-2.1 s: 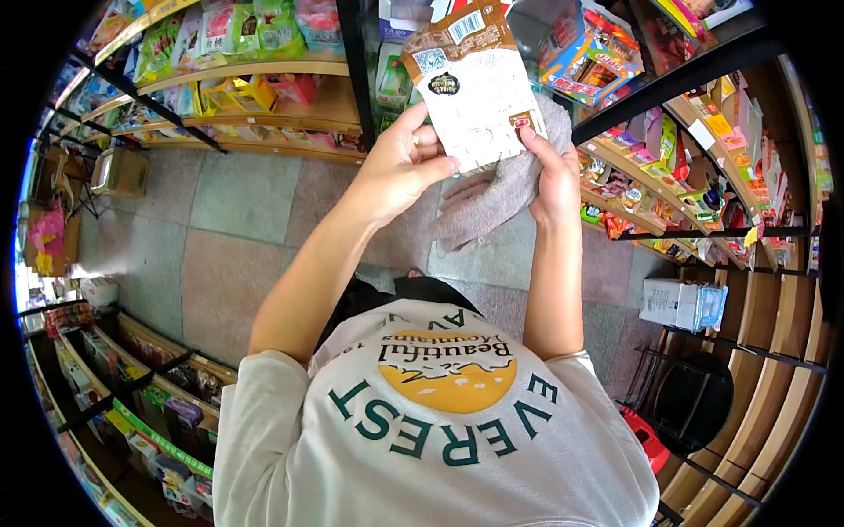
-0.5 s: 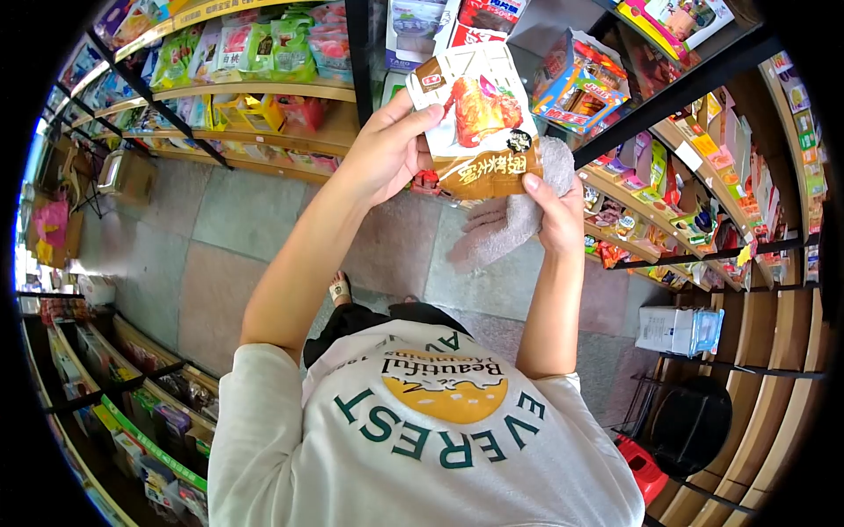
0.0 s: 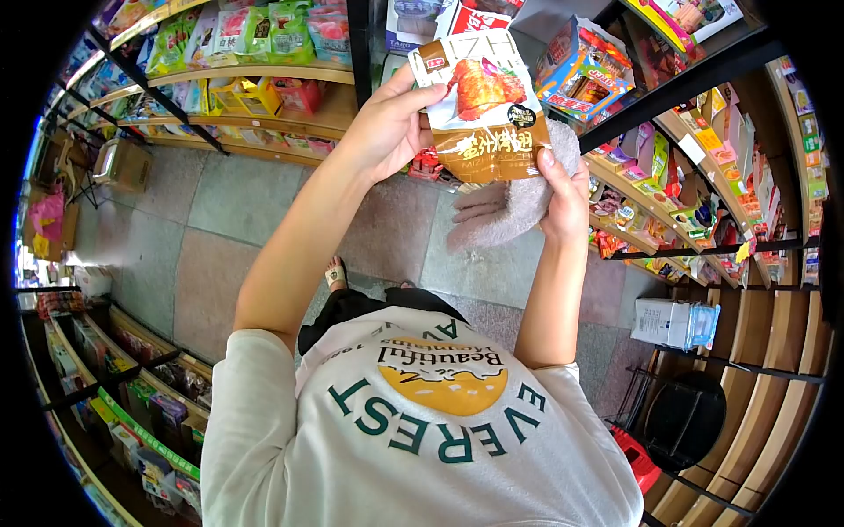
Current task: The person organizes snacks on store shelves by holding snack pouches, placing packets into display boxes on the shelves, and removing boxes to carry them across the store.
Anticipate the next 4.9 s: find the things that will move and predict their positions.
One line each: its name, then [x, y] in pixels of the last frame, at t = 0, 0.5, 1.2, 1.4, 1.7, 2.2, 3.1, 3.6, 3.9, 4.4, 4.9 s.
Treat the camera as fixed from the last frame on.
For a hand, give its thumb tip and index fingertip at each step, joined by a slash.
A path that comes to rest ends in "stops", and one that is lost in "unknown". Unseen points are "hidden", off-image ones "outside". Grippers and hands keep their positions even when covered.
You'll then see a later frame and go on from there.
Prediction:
brown and white chicken wing snack pouch: [481, 105] [487, 93] [489, 95] [492, 96] [491, 98] [489, 96] [458, 122] [476, 112] [485, 107] [467, 118] [470, 107]
grey cleaning cloth: [514, 204] [519, 204] [526, 203] [530, 200] [521, 210] [513, 203] [524, 198] [529, 213] [533, 216] [510, 224] [496, 221]
left hand: [443, 85]/[452, 57] [453, 87]/[451, 34] [446, 83]/[441, 37] [465, 121]/[455, 52] [461, 140]/[452, 59] [461, 135]/[441, 74] [430, 88]/[442, 71] [443, 87]/[459, 71] [452, 91]/[472, 78] [416, 101]/[441, 75] [430, 125]/[438, 80]

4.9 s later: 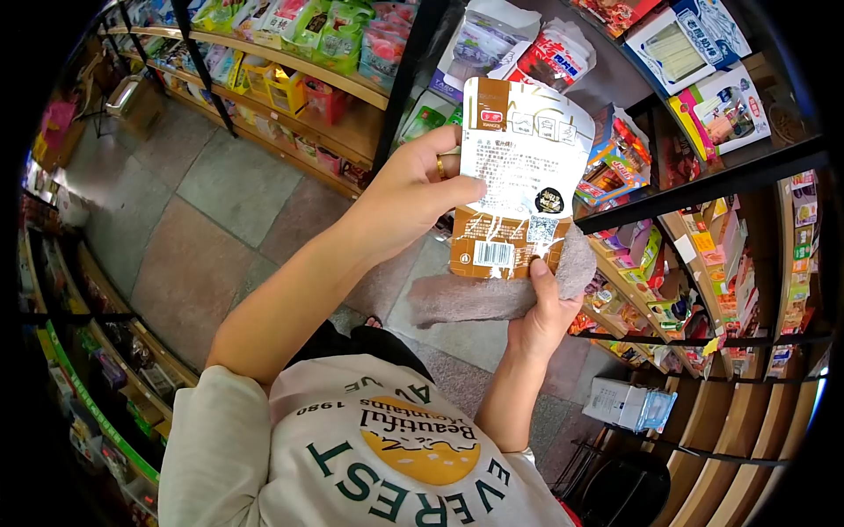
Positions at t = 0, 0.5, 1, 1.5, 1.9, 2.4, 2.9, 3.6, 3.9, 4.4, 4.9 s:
brown and white chicken wing snack pouch: [518, 179] [526, 179] [531, 174] [576, 151] [556, 123] [551, 10] hidden hidden hidden hidden hidden
grey cleaning cloth: [508, 292] [518, 291] [519, 275] [612, 161] [546, 226] [602, 47] [585, 140] [575, 187] [573, 218] [584, 220] [580, 221]
left hand: [482, 188]/[498, 144] [495, 187]/[504, 145] [507, 180]/[518, 151] [550, 176]/[564, 160] [548, 103]/[550, 101] outside unknown
right hand: [536, 263]/[559, 237] [538, 264]/[565, 237] [540, 243]/[557, 225] [571, 192]/[597, 156] [573, 144]/[581, 124] [585, 44]/[583, 54] [605, 146]/[598, 155] [608, 205]/[597, 205] [607, 227]/[597, 228] [613, 230]/[601, 234] [614, 228]/[602, 232]

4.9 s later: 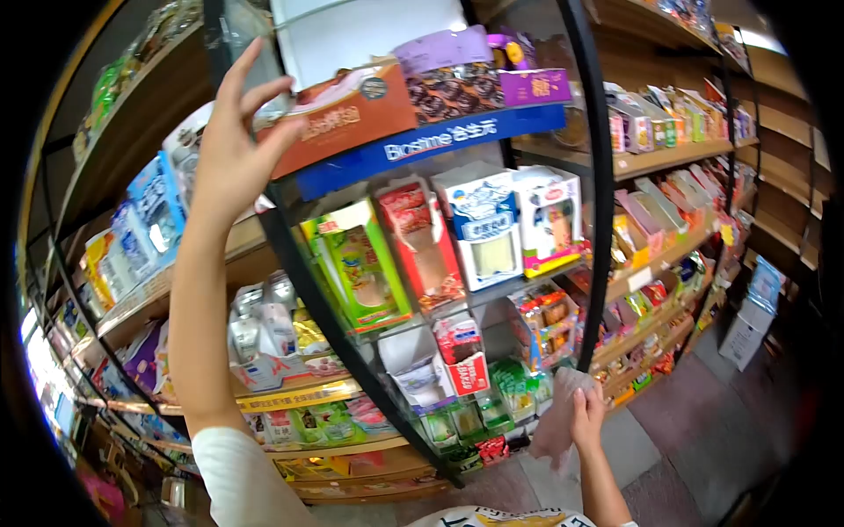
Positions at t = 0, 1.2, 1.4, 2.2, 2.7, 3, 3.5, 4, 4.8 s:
grey cleaning cloth: [561, 412] [647, 431] [642, 431] [646, 431] [645, 432] [644, 433] [609, 428] [611, 416] [658, 477]
left hand: [285, 104]/[268, 51] [682, 450]/[687, 405] [682, 445]/[686, 395] [685, 441]/[689, 366] [675, 463]/[683, 366] outside/[627, 414] unknown
right hand: [579, 391]/[577, 398] [662, 420]/[659, 414] stops

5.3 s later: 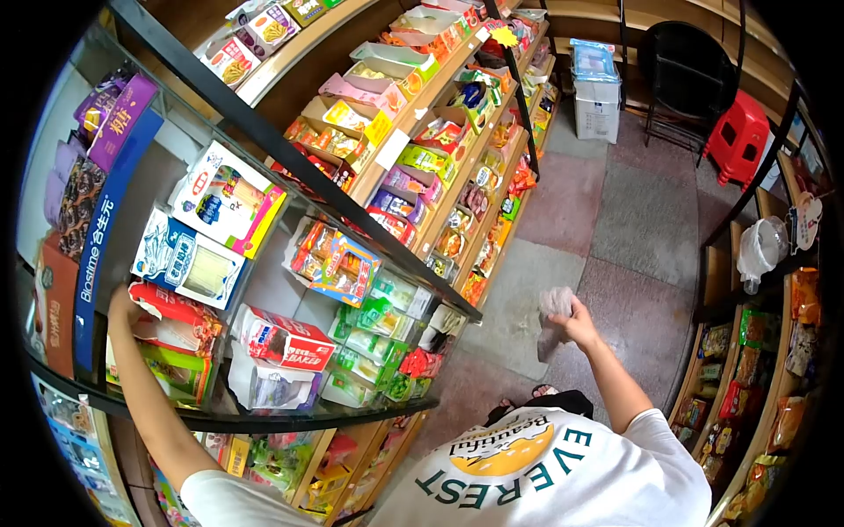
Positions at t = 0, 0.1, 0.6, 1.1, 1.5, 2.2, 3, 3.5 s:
grey cleaning cloth: [554, 318] [554, 317] [501, 300] [423, 317] [477, 292] [529, 350] [508, 286] [492, 312]
red-topped clear packet of stick snacks: hidden hidden [105, 339] [387, 337] [411, 324] [471, 298] [425, 305] [424, 311]
left hand: [141, 289]/[134, 278] [130, 289]/[123, 280] [88, 372]/[76, 367] [340, 332]/[334, 323] [376, 320]/[396, 298] [436, 277]/[459, 264] [400, 316]/[403, 290] [400, 332]/[403, 299]
right hand: [550, 316]/[554, 294] [549, 317]/[553, 295] [499, 298]/[502, 275] [421, 356]/[404, 315] [464, 316]/[468, 292] [489, 322]/[480, 277] [493, 293]/[494, 252] [474, 326]/[469, 304]

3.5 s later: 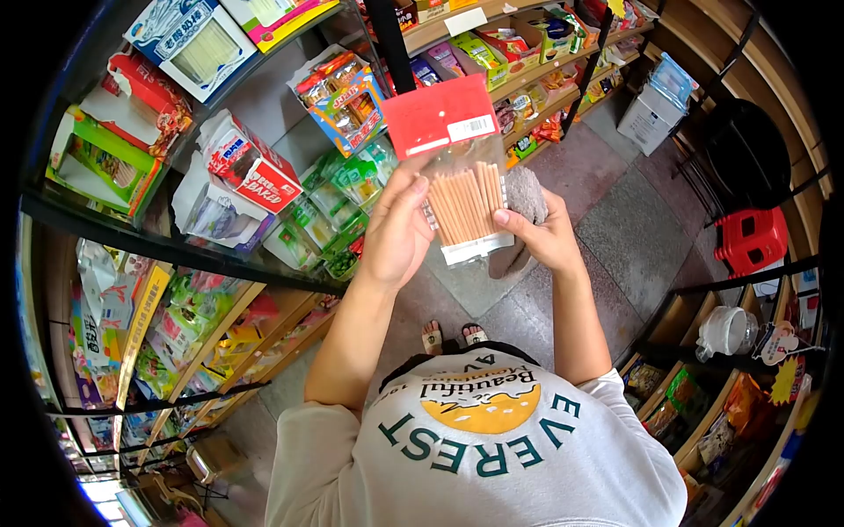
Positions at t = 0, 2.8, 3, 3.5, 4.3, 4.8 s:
grey cleaning cloth: [521, 211] hidden [500, 220] [509, 186] [490, 262] [484, 274]
red-topped clear packet of stick snacks: [451, 171] [438, 186] [439, 187] [433, 187] [469, 169] [467, 173]
left hand: [417, 179]/[436, 144] [391, 170]/[410, 146] [391, 169]/[409, 147] [389, 168]/[405, 145] [424, 173]/[428, 158] [434, 170]/[441, 165]

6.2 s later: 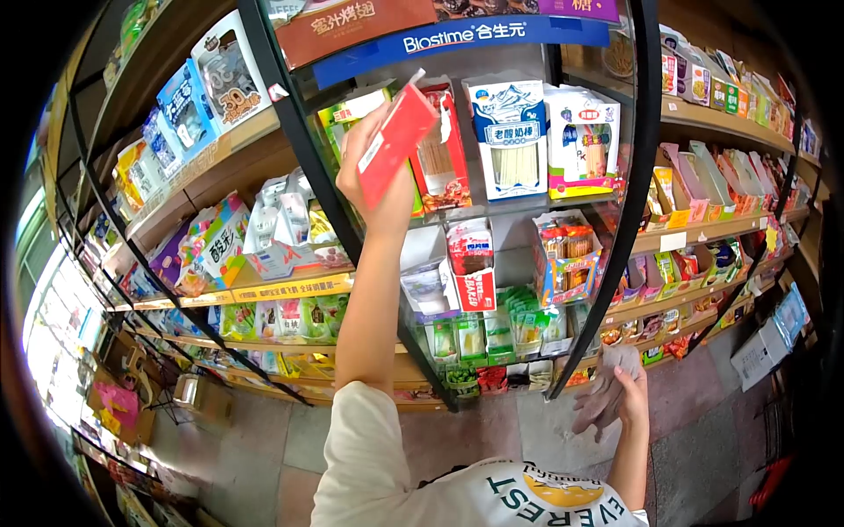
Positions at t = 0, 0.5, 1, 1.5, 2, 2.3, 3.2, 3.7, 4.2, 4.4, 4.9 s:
grey cleaning cloth: [607, 389] [611, 389] [604, 384] [583, 387] [569, 375] [530, 328] [408, 180] [420, 287] stops
red-topped clear packet of stick snacks: [396, 138] [426, 102] [436, 144] [436, 144] [436, 144] [436, 144] hidden hidden hidden hidden hidden
green snack packet with cartoon turtle: hidden hidden [377, 159] [377, 159] [375, 162] [369, 173] [239, 61] [180, 339] [175, 348] [173, 345] [179, 326]
green cardboard display box: [346, 132] [346, 132] [346, 132] [346, 132] [373, 161] [367, 164] [359, 175] stops
left hand: [390, 128]/[385, 113] [426, 116]/[411, 96] [356, 85]/[355, 75] [373, 109]/[376, 112] [348, 100]/[352, 92] [349, 103]/[352, 98] [202, 43]/[205, 35] [123, 278]/[133, 261] [113, 299]/[126, 276] [109, 297]/[123, 275] [118, 266]/[136, 245]
right hand: [619, 368]/[618, 354] [621, 372]/[623, 358] [612, 369]/[613, 355] [593, 370]/[593, 356] [574, 363]/[577, 349] [516, 312]/[521, 295] [405, 203]/[415, 193] stops

